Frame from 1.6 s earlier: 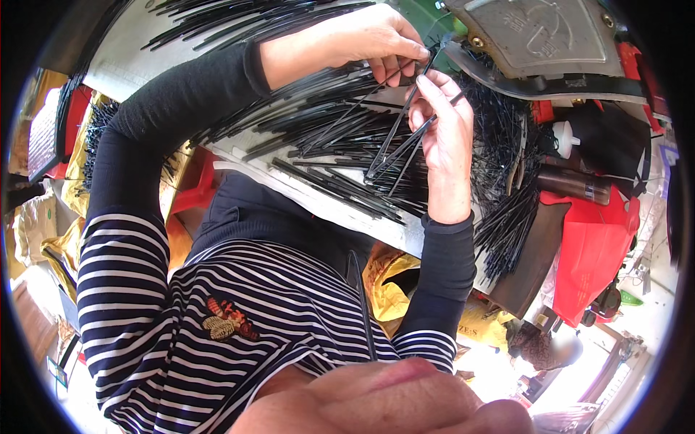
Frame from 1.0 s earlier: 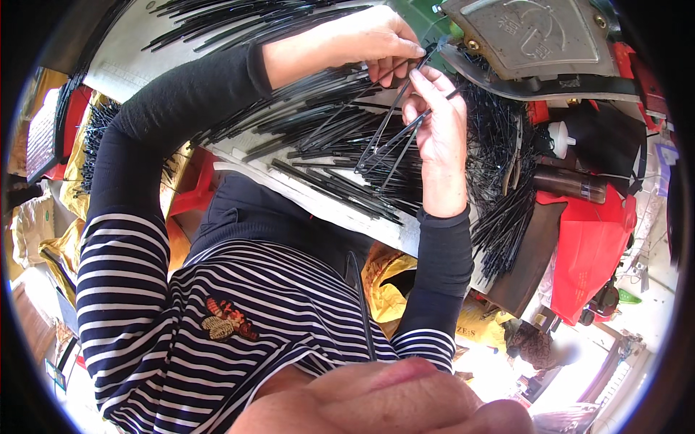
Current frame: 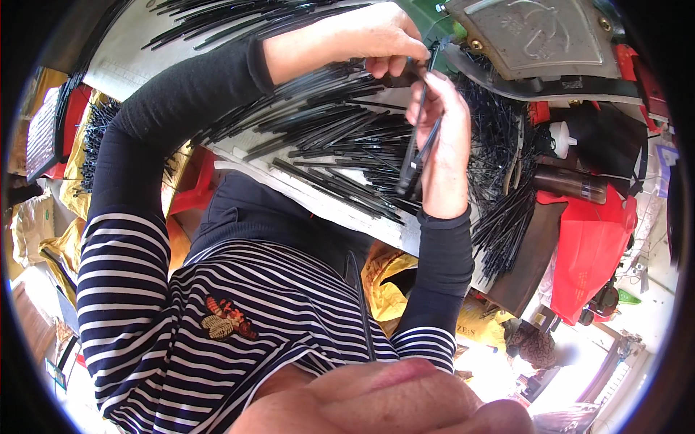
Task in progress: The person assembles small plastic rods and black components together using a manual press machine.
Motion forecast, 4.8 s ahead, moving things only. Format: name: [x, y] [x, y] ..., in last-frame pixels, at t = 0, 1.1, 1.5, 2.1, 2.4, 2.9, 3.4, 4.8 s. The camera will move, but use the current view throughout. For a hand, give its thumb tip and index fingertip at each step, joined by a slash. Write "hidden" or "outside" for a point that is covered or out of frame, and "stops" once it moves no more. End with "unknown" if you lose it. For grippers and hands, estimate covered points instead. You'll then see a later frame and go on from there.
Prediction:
short black channel rod: hidden hidden [390, 83] [411, 95] [389, 72] [378, 65] [390, 68] [390, 53]
thin black wire link: hidden [460, 131] [447, 119] [450, 121] [450, 110] [418, 77] [416, 82] [420, 73]
left hand: [433, 49]/[408, 57] [396, 92]/[388, 84] [390, 88]/[399, 86] [403, 99]/[413, 98] [396, 87]/[399, 75] [406, 67]/[398, 63] [406, 73]/[398, 71] [411, 52]/[418, 47]
right hand: [434, 75]/[420, 73] [470, 143]/[472, 138] [466, 143]/[469, 141] [466, 143]/[470, 146] [466, 130]/[467, 124] [423, 93]/[419, 86] [418, 92]/[414, 89] [423, 90]/[417, 85]

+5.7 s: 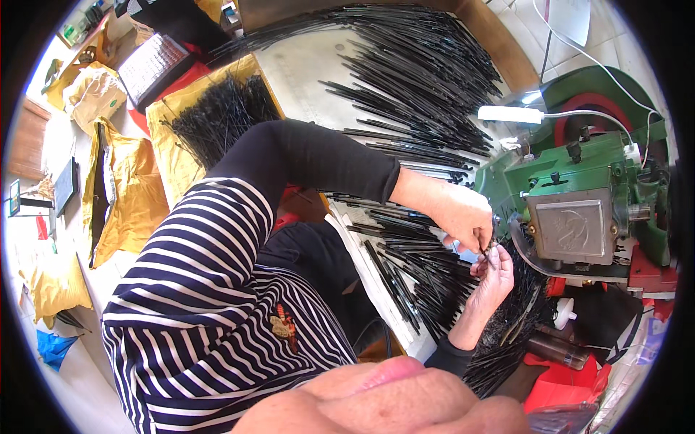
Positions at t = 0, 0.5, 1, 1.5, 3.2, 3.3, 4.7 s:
short black channel rod: [474, 239] [462, 227] [462, 208] [463, 209] [441, 247] [444, 250] [462, 267]
thin black wire link: [486, 255] [475, 239] hidden hidden [486, 240] [490, 243] [473, 236]
left hand: [473, 250]/[477, 250] [478, 236]/[462, 233] [481, 219]/[468, 219] [483, 220]/[469, 219] [481, 230]/[463, 227] [479, 217]/[462, 212] [455, 156]/[452, 149]
right hand: [496, 249]/[494, 245] [475, 248]/[475, 241] unknown

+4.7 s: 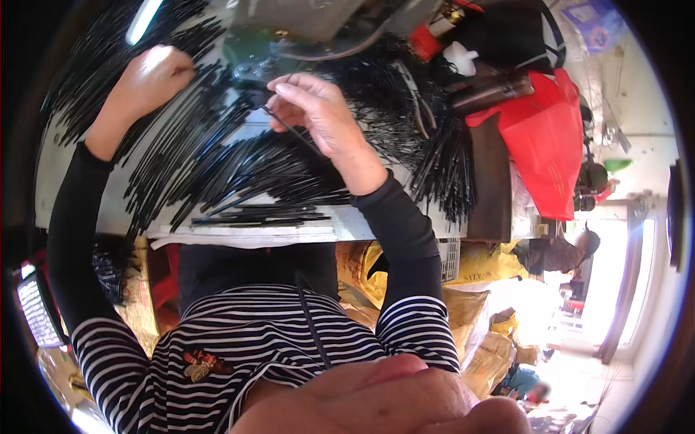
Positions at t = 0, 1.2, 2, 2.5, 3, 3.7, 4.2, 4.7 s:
short black channel rod: [295, 132] [295, 129] [297, 133] [298, 136] [284, 136] [261, 92] [275, 72] [283, 69]
thin black wire link: [271, 100] [270, 120] [270, 120] [270, 120] [269, 96] hidden hidden hidden
long black umbrella rib: [187, 72] [221, 103] [221, 107] [217, 105] [220, 107] [240, 95] [267, 55] [277, 56]
left hand: [190, 70]/[187, 67] [270, 60]/[278, 52] [268, 61]/[267, 63] [263, 58]/[265, 72] [270, 61]/[268, 72] [268, 93]/[255, 107] [255, 52]/[248, 72] [260, 53]/[254, 70]

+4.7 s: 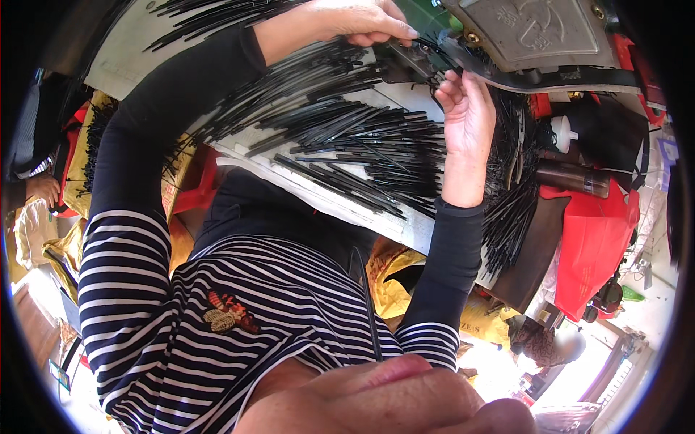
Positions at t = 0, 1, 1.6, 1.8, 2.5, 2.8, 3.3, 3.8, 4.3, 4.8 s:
short black channel rod: [424, 59] [401, 83] [416, 129] [395, 136] [393, 129] [395, 128] [390, 127] [412, 128] stops
long black umbrella rib: [424, 43] [396, 80] [414, 117] [397, 122] [397, 118] [401, 115] [396, 113] [402, 117] [394, 115] [393, 114]
left hand: [414, 33]/[397, 44] [405, 73]/[382, 76] [366, 45]/[358, 32] [383, 48]/[376, 52] [413, 43]/[414, 48] [426, 42]/[424, 47] [423, 41]/[410, 51] [424, 44]/[408, 63] [423, 47]/[404, 65] [427, 42]/[405, 64]
right hand: [470, 74]/[462, 68] [408, 88]/[414, 77] [408, 102]/[405, 92] [398, 110]/[396, 90] [404, 99]/[401, 78] [409, 94]/[409, 76] [409, 91]/[402, 81] [417, 86]/[413, 84] [414, 76]/[410, 74] [415, 73]/[410, 72]

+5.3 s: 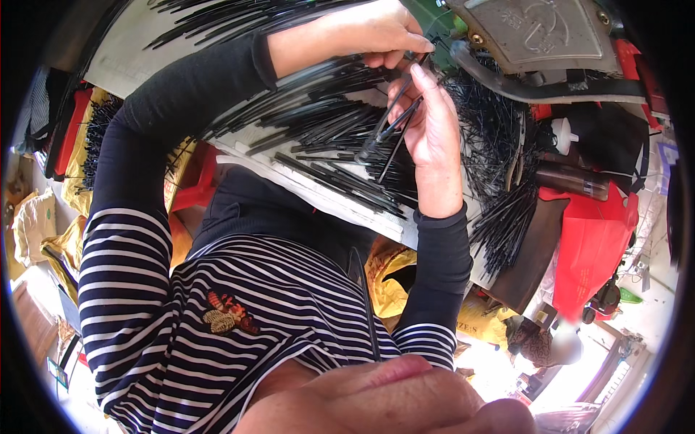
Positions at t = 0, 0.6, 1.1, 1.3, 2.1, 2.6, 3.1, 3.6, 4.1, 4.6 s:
short black channel rod: [397, 124] [505, 178] hidden hidden hidden hidden hidden hidden hidden hidden
long black umbrella rib: [391, 111] [506, 169] [508, 203] hidden hidden hidden hidden hidden hidden hidden
short black channel rod: hidden hidden hidden [395, 106] [395, 93] [399, 94] [404, 82] [409, 104] [391, 98] [391, 75]
thin black wire link: hidden hidden hidden hidden [460, 126] [452, 112] [445, 108] [446, 114] [436, 112] [438, 101]
left hand: [433, 43]/[406, 53] [409, 80]/[389, 83] [401, 107]/[391, 97] [391, 99]/[385, 91] [408, 89]/[408, 88] [408, 90]/[421, 87] [416, 89]/[414, 86] [397, 99]/[395, 91] [409, 97]/[414, 99] [416, 73]/[409, 70]
right hand: [420, 69]/[400, 72] [501, 177]/[491, 164] [509, 185]/[515, 180] [475, 171]/[480, 165] [481, 148]/[483, 141] [475, 122]/[476, 114] [461, 122]/[460, 115] [464, 119]/[464, 114] [447, 125]/[449, 123] [439, 121]/[434, 109]

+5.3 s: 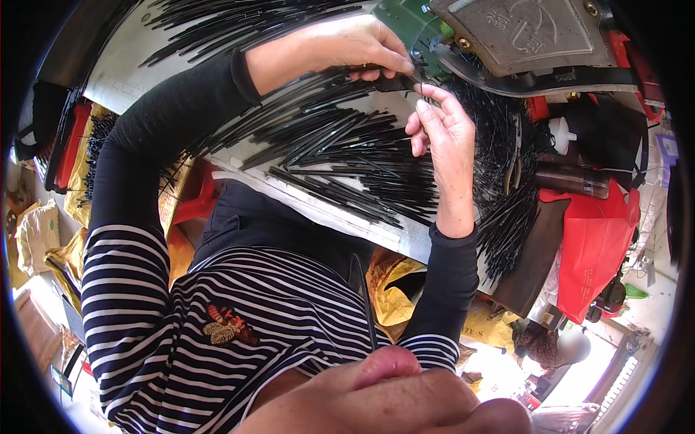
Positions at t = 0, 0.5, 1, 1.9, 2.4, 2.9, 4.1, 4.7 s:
short black channel rod: [369, 69] [374, 56] [375, 53] [382, 59] [404, 102] [438, 124] [401, 127] [405, 137]
thin black wire link: [421, 89] [424, 76] [422, 75] [419, 77] [441, 85] [434, 90] [399, 92] [397, 94]
long black umbrella rib: hidden hidden hidden hidden hidden [301, 29] [340, 72] [332, 64]
left hand: [412, 68]/[403, 73] [413, 57]/[400, 64] [413, 52]/[401, 60] [420, 60]/[404, 71] [377, 41]/[363, 42] [329, 19]/[324, 15] [410, 51]/[416, 46] [410, 51]/[397, 61]
right hand: [421, 103]/[415, 90] [427, 90]/[419, 76] [425, 87]/[417, 75] [437, 89]/[431, 76] [470, 92]/[458, 82] [465, 91]/[453, 82] [407, 86]/[397, 69] [405, 88]/[395, 71]

